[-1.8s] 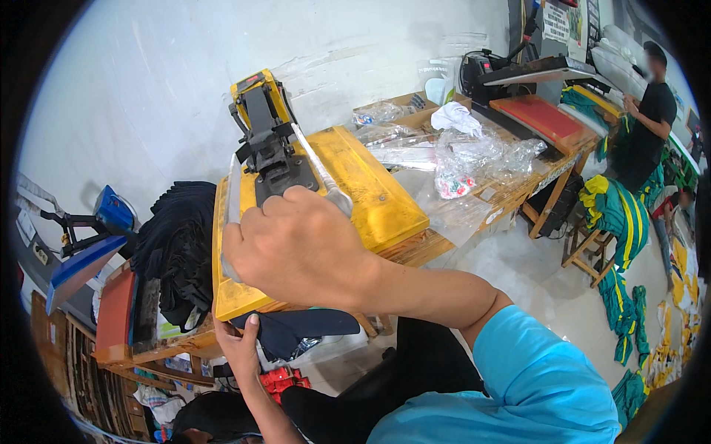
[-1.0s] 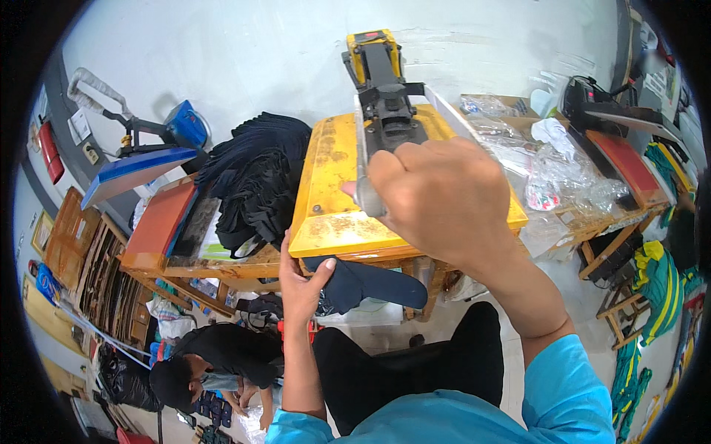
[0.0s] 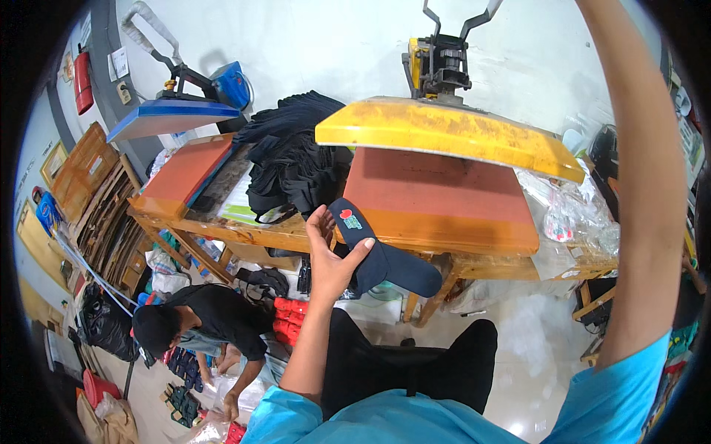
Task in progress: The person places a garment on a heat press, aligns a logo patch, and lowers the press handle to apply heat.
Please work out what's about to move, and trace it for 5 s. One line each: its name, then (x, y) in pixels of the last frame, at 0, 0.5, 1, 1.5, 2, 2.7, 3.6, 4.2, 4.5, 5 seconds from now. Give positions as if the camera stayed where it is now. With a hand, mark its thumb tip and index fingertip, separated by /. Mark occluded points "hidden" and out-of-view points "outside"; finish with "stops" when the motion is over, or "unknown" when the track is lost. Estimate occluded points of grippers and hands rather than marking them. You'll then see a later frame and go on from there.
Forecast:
navy visor cap: (378, 260) (368, 261) (370, 273) (362, 302) (361, 305) (380, 326) (323, 274) (317, 219) (307, 205) (309, 209)
yellow heat press lid with handle: (443, 128) (453, 77) stops
left hand: (368, 240)/(326, 207) (371, 242)/(329, 213) (337, 251)/(336, 244) (324, 278)/(329, 279) (295, 281)/(324, 274) (363, 338)/(374, 332) (307, 271)/(311, 259) (324, 219)/(328, 228) (328, 213)/(330, 225) (334, 244)/(325, 220)

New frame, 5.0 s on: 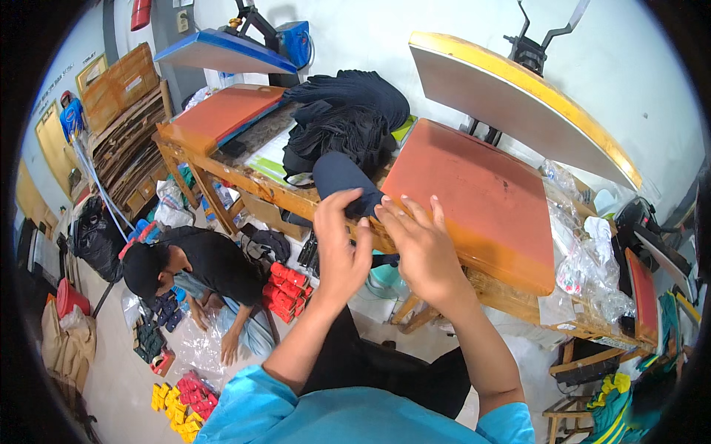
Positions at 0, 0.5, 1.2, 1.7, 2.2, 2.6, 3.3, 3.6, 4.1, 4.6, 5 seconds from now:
navy visor cap: (347, 183) (344, 173) (346, 174) (344, 174) (364, 181) (359, 194) stops
crumpled clear plastic bag: hidden hidden hidden hidden hidden (616, 303) (616, 303) (616, 303) (616, 303) (609, 303) (630, 282)
left hand: (361, 225)/(360, 199) (360, 206)/(368, 195) (389, 218)/(365, 179) (393, 221)/(356, 173) (401, 222)/(377, 182) (365, 215)/(360, 192) (362, 211)/(350, 185) stops
right hand: (399, 237)/(385, 208) (399, 242)/(386, 211) (398, 219)/(396, 204) (382, 189)/(385, 186) (553, 302)/(537, 301) (523, 352)/(520, 349) (622, 270)/(621, 268) (595, 267)/(594, 265) (605, 253)/(603, 247) (615, 297)/(616, 293) (639, 283)/(643, 282)

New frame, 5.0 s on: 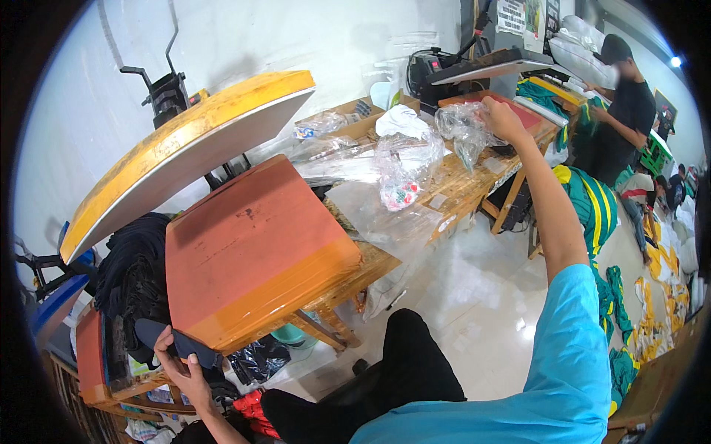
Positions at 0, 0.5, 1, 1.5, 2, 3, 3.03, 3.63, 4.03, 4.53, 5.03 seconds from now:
crumpled clear plastic bag: (467, 128) (462, 143) (466, 157) (475, 148) (465, 146) (487, 152) (480, 153) (494, 145) (503, 143) (505, 134) (490, 143)
left hand: (191, 351)/(171, 336) (194, 348)/(172, 333) (193, 349)/(173, 334) (194, 348)/(174, 333) (193, 350)/(173, 337) (204, 347)/(179, 334) (204, 348)/(179, 334) (210, 343)/(185, 329) (212, 338)/(180, 327) (216, 337)/(170, 324) (217, 337)/(163, 330)
right hand: (479, 115)/(483, 111) (474, 122)/(481, 118) (466, 165)/(466, 159) (474, 164)/(474, 159) (449, 157)/(448, 147) (470, 164)/(472, 156) (467, 165)/(467, 155) (488, 152)/(482, 147) (489, 158)/(480, 154) (502, 147)/(497, 143) (496, 140)/(496, 138)

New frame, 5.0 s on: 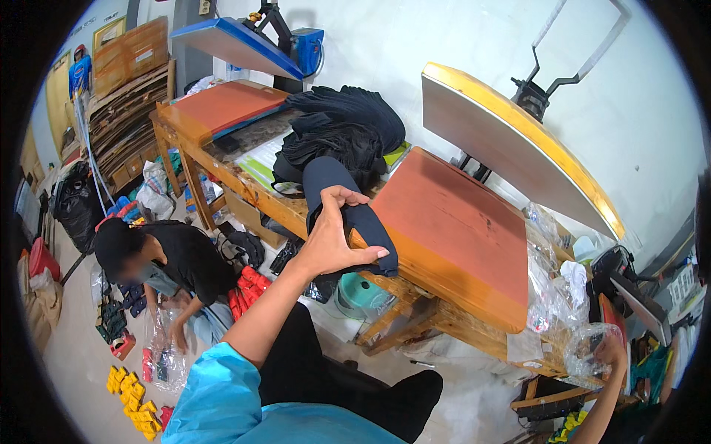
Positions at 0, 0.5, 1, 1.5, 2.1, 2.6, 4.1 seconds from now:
navy visor cap: (347, 202) (346, 202) (338, 197) (332, 192) (338, 196) (344, 193) (345, 200)
small logo transfer patch: hidden (575, 308) (377, 221) (375, 226) (373, 226) (371, 226) (382, 232)
left hand: (383, 252)/(350, 192) (386, 254)/(352, 191) (392, 261)/(359, 194) (390, 262)/(352, 189) (385, 263)/(354, 191) (381, 261)/(351, 191) (350, 247)/(363, 221)
right hand: (597, 353)/(598, 352) (577, 315)/(580, 315) (398, 237)/(396, 227) (390, 249)/(389, 231) (387, 253)/(383, 212) (377, 246)/(361, 204) (384, 272)/(392, 232)

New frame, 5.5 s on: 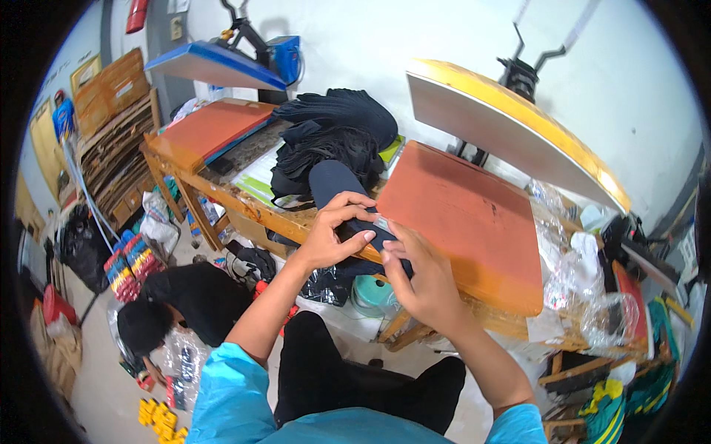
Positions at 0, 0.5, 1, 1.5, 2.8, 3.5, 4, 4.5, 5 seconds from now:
small logo transfer patch: (382, 223) (397, 224) (385, 232) (384, 222) (381, 236) stops
left hand: (371, 235)/(375, 220) (370, 241)/(369, 218) (377, 245)/(366, 191) (375, 247)/(357, 191) (374, 248)/(358, 193) (371, 247)/(359, 196) (378, 261)/(359, 197) (377, 249)/(368, 211) (361, 239)/(365, 211)
right hand: (387, 265)/(393, 224) (376, 266)/(387, 225) (398, 251)/(395, 224) (396, 231)/(392, 217) (393, 235)/(370, 209) (391, 287)/(399, 262) (393, 291)/(396, 265) (396, 287)/(398, 264) (395, 284)/(397, 268)

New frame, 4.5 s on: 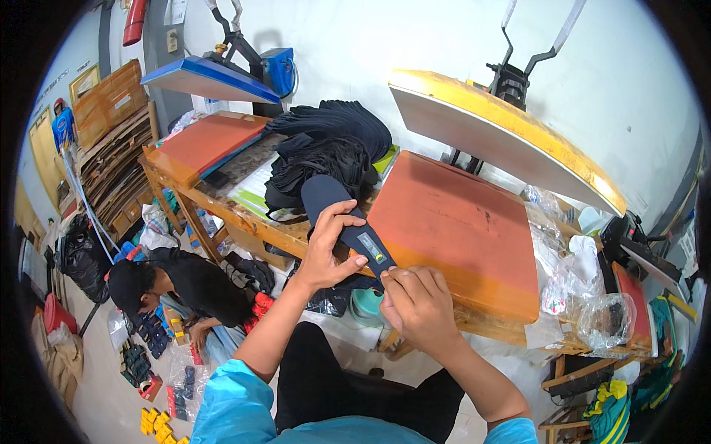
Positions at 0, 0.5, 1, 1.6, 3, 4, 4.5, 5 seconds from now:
navy visor cap: (339, 213) (339, 211) (335, 212) (334, 214) (335, 211) (337, 214) (340, 215) (322, 217)
yellow heat press lid with handle: (503, 133) (503, 133) (503, 133) (503, 133) (503, 133) (503, 133) (503, 133) (481, 131)
left hand: (369, 261)/(360, 222) (352, 251)/(357, 223) (346, 232)/(347, 223) (375, 256)/(353, 224) (378, 272)/(356, 222) (380, 273)/(357, 221) (380, 275)/(357, 222) (362, 274)/(335, 222)
right hand: (389, 298)/(389, 275) (387, 295)/(389, 279) (387, 294)/(382, 270) (388, 295)/(380, 267) (389, 293)/(384, 271) (388, 296)/(390, 278) (436, 307)/(444, 295) outside

